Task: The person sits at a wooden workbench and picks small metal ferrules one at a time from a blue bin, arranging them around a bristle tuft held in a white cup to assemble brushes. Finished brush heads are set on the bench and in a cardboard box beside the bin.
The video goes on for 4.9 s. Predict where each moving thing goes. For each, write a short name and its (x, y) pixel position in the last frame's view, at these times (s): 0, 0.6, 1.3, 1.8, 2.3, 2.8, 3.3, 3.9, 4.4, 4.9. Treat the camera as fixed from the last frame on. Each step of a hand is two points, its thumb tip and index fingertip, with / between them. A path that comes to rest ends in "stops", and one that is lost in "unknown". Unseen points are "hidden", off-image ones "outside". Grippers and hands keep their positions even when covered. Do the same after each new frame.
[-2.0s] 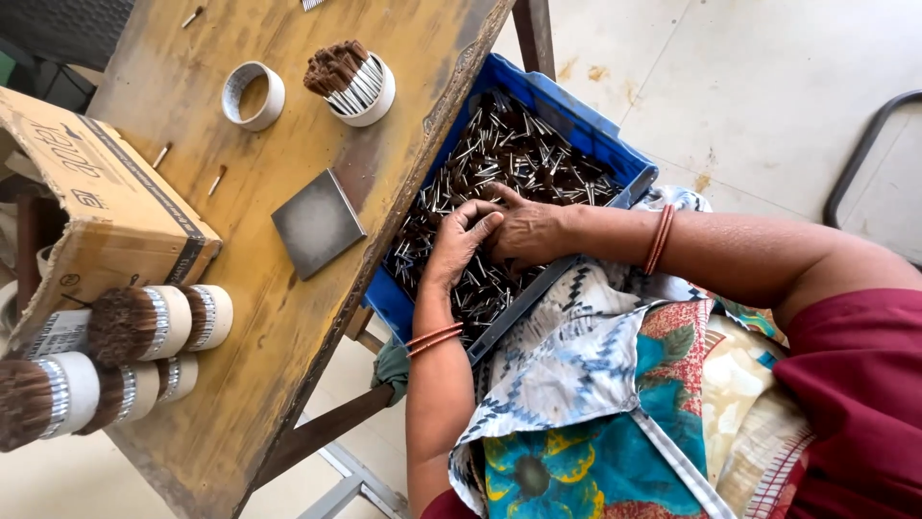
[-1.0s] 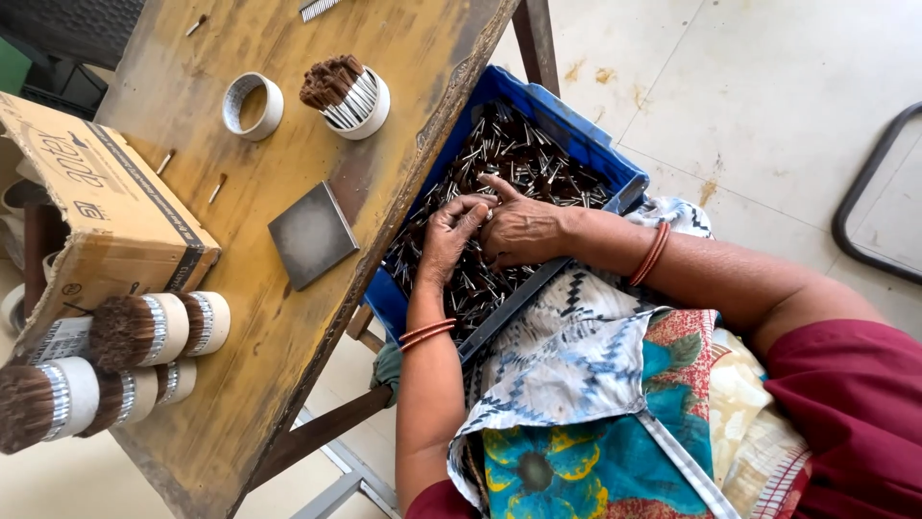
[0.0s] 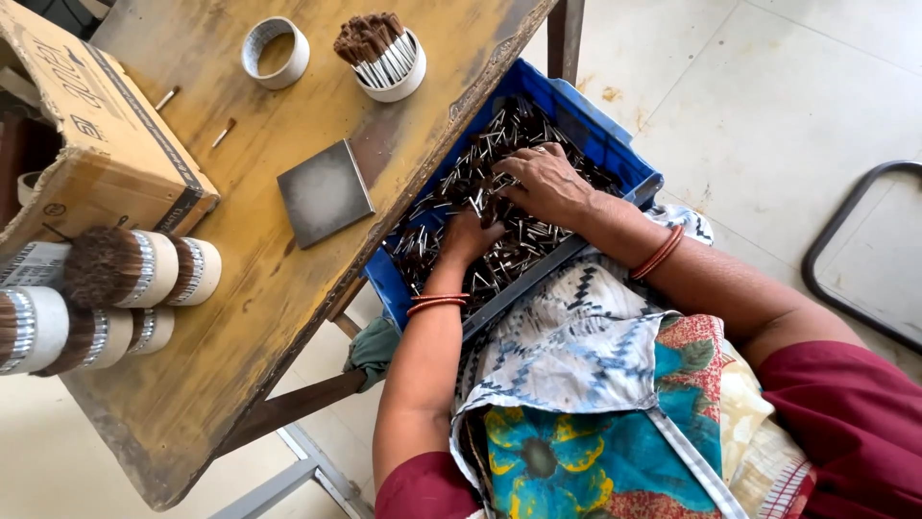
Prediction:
bunch of small brown-bristled metal ferrules: (483, 199) (495, 203) (499, 206) (495, 204) (486, 207) (485, 204) (474, 216) (489, 192) (486, 209) (486, 206)
left hand: (502, 233)/(483, 215) (500, 183)/(498, 175) (502, 197)/(500, 195) (502, 219)/(498, 207) (475, 187)/(489, 182) (496, 213)/(494, 205) (453, 183)/(471, 186) (479, 193)/(492, 188) (495, 212)/(492, 201) (494, 209)/(492, 190)
right hand: (505, 197)/(496, 169) (522, 173)/(501, 156) (510, 175)/(501, 167) (499, 226)/(477, 196) (490, 242)/(488, 230) (501, 224)/(482, 213) (509, 234)/(473, 228) (487, 259)/(494, 236) (506, 220)/(490, 212) (499, 224)/(486, 183)

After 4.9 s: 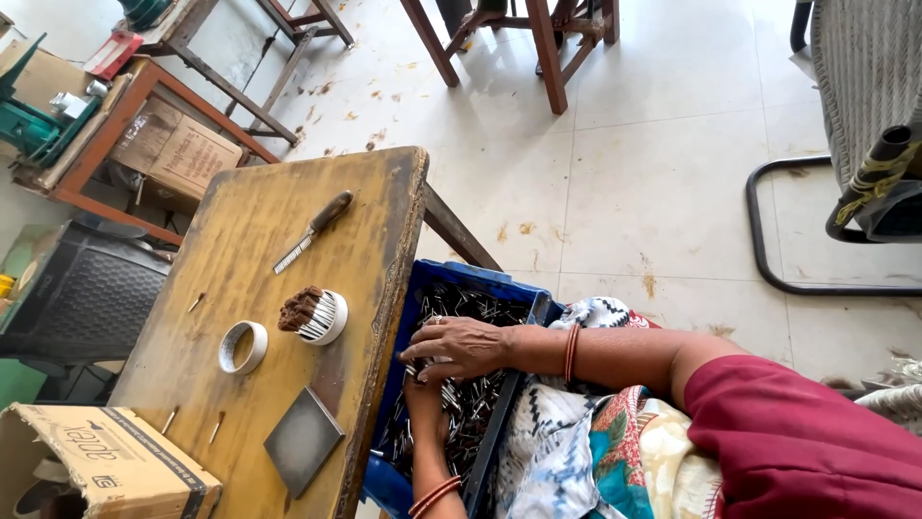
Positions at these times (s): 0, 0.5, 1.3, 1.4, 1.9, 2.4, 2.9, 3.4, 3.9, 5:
bunch of small brown-bristled metal ferrules: (422, 369) (432, 371) (421, 360) (426, 365) (388, 374) (397, 371) (394, 362) (391, 357) (406, 367) (402, 363)
left hand: (438, 365)/(431, 351) (438, 361)/(430, 345) (442, 362)/(433, 344) (444, 361)/(439, 347) (386, 355)/(389, 347) (386, 355)/(398, 348) (427, 351)/(406, 335) (419, 350)/(406, 343) (427, 353)/(416, 333) (429, 354)/(419, 337)
right hand: (426, 380)/(401, 357) (453, 379)/(415, 365) (428, 379)/(408, 351) (438, 364)/(412, 354) (419, 357)/(379, 368) (414, 365)/(396, 362) (411, 379)/(374, 348) (414, 372)/(403, 365) (421, 386)/(375, 361) (413, 381)/(370, 359)

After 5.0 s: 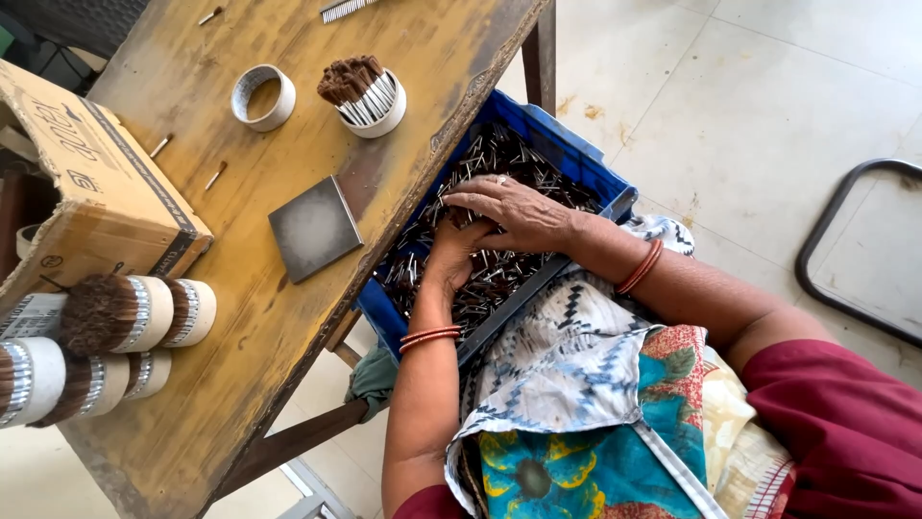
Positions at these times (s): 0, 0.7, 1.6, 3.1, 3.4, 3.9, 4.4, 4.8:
bunch of small brown-bristled metal ferrules: (465, 218) (445, 215) (471, 213) (460, 211) (469, 217) (469, 214) (470, 224) (454, 210)
left hand: (491, 221)/(486, 198) (452, 195)/(462, 195) (500, 216)/(493, 187) (473, 202)/(471, 190) (494, 218)/(481, 183) (488, 220)/(480, 203) (486, 223)/(485, 208) (463, 200)/(463, 187)
right hand: (476, 244)/(444, 197) (492, 232)/(459, 225) (481, 246)/(450, 184) (486, 217)/(471, 183) (486, 257)/(449, 189) (478, 246)/(462, 226) (472, 240)/(455, 218) (476, 234)/(471, 220)

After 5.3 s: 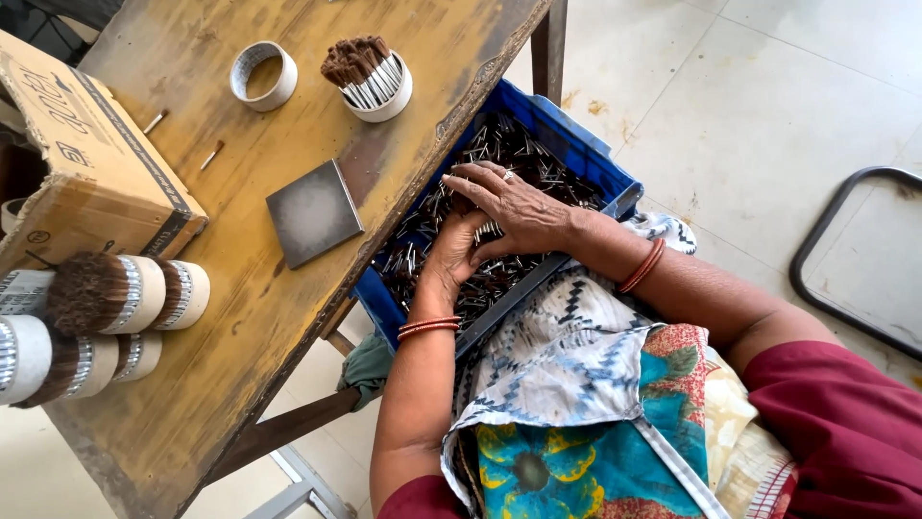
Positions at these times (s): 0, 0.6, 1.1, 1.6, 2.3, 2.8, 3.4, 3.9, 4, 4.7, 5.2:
bunch of small brown-bristled metal ferrules: (474, 216) (473, 216) (492, 207) (494, 204) (471, 202) (465, 197) (471, 203) (463, 196) (467, 201) (453, 209) (463, 220)
left hand: (494, 209)/(492, 183) (496, 221)/(494, 199) (519, 218)/(479, 155) (521, 220)/(483, 150) (480, 194)/(478, 174) (486, 196)/(481, 181) (494, 197)/(489, 177) (488, 206)/(482, 192) (492, 207)/(485, 196) (466, 190)/(460, 177) (494, 215)/(491, 193)
right hand: (479, 260)/(445, 177) (480, 252)/(447, 190) (485, 190)/(481, 183) (490, 184)/(487, 180) (489, 192)/(484, 179) (482, 202)/(480, 181) (492, 189)/(485, 172) (487, 220)/(472, 205) (489, 205)/(479, 194) (481, 225)/(472, 214) (475, 253)/(445, 199)

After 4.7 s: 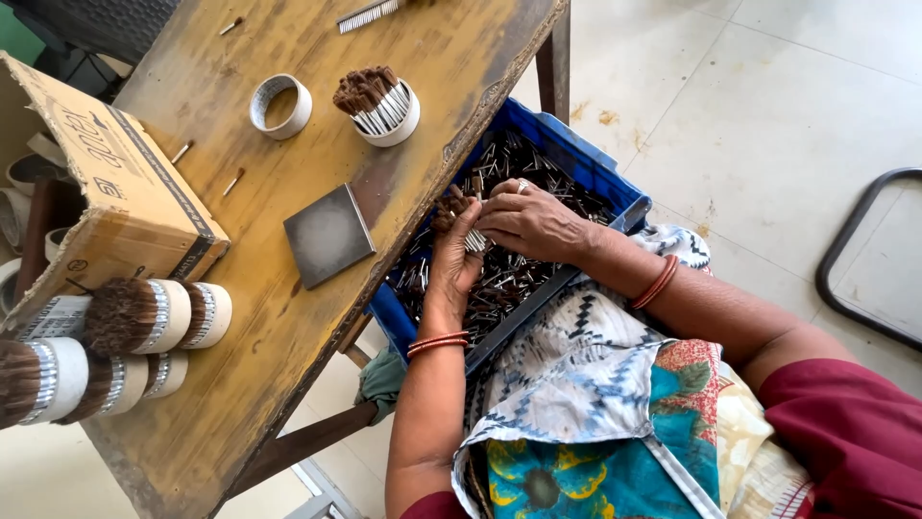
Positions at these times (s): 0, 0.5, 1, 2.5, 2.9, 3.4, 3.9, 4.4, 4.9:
bunch of small brown-bristled metal ferrules: (462, 223) (472, 234) (478, 225) (472, 223) (487, 236) (492, 230) (497, 232) (504, 217) (516, 218)
left hand: (475, 204)/(470, 192) (503, 229)/(500, 207) (509, 233)/(497, 215) (485, 216)/(485, 202) (513, 238)/(508, 207) (512, 234)/(502, 215) (522, 237)/(518, 225) (527, 231)/(493, 189) (533, 231)/(505, 188)
right hand: (489, 238)/(481, 227) (484, 265)/(453, 213) (493, 240)/(476, 222) (504, 226)/(494, 214) (498, 272)/(460, 219) (492, 241)/(480, 220) (502, 213)/(492, 205) (500, 221)/(493, 210) (504, 204)/(504, 195)

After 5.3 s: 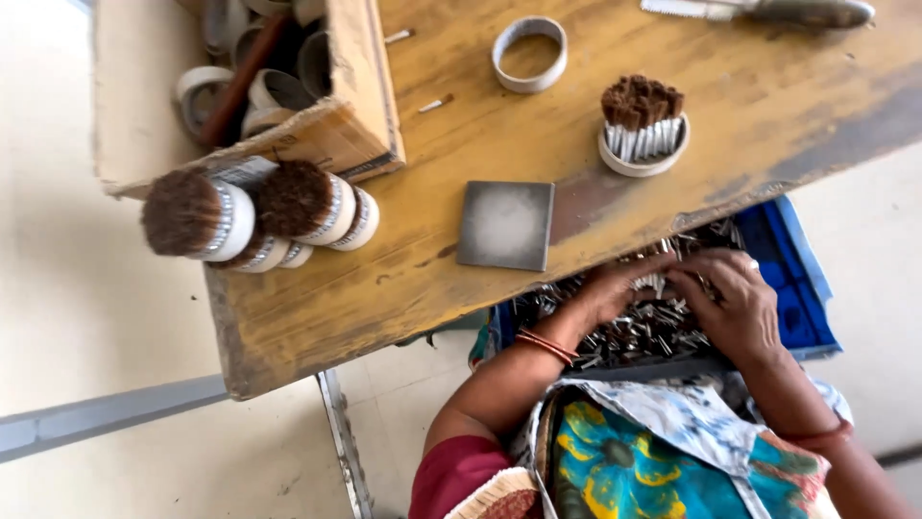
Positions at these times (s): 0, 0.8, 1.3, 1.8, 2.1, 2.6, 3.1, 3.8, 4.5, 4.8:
bunch of small brown-bristled metal ferrules: (655, 278) (627, 286) (624, 292) (664, 309) (695, 290) (609, 145) (615, 150) (647, 142) stops
left hand: (665, 257)/(666, 246) (665, 300)/(667, 273) (662, 312)/(664, 281) (713, 349)/(687, 238) (675, 352)/(687, 302) (667, 187)/(592, 87) (648, 201)/(580, 105) (623, 304)/(613, 269) (613, 320)/(621, 232) (599, 283)/(619, 252)
right hand: (677, 278)/(682, 264) (640, 321)/(656, 248) (640, 324)/(640, 258) (677, 296)/(684, 288) (729, 245)/(711, 258) (607, 139)/(625, 137) (615, 183)/(626, 104) (669, 297)/(636, 288) (624, 315)/(631, 240) (621, 313)/(645, 261)

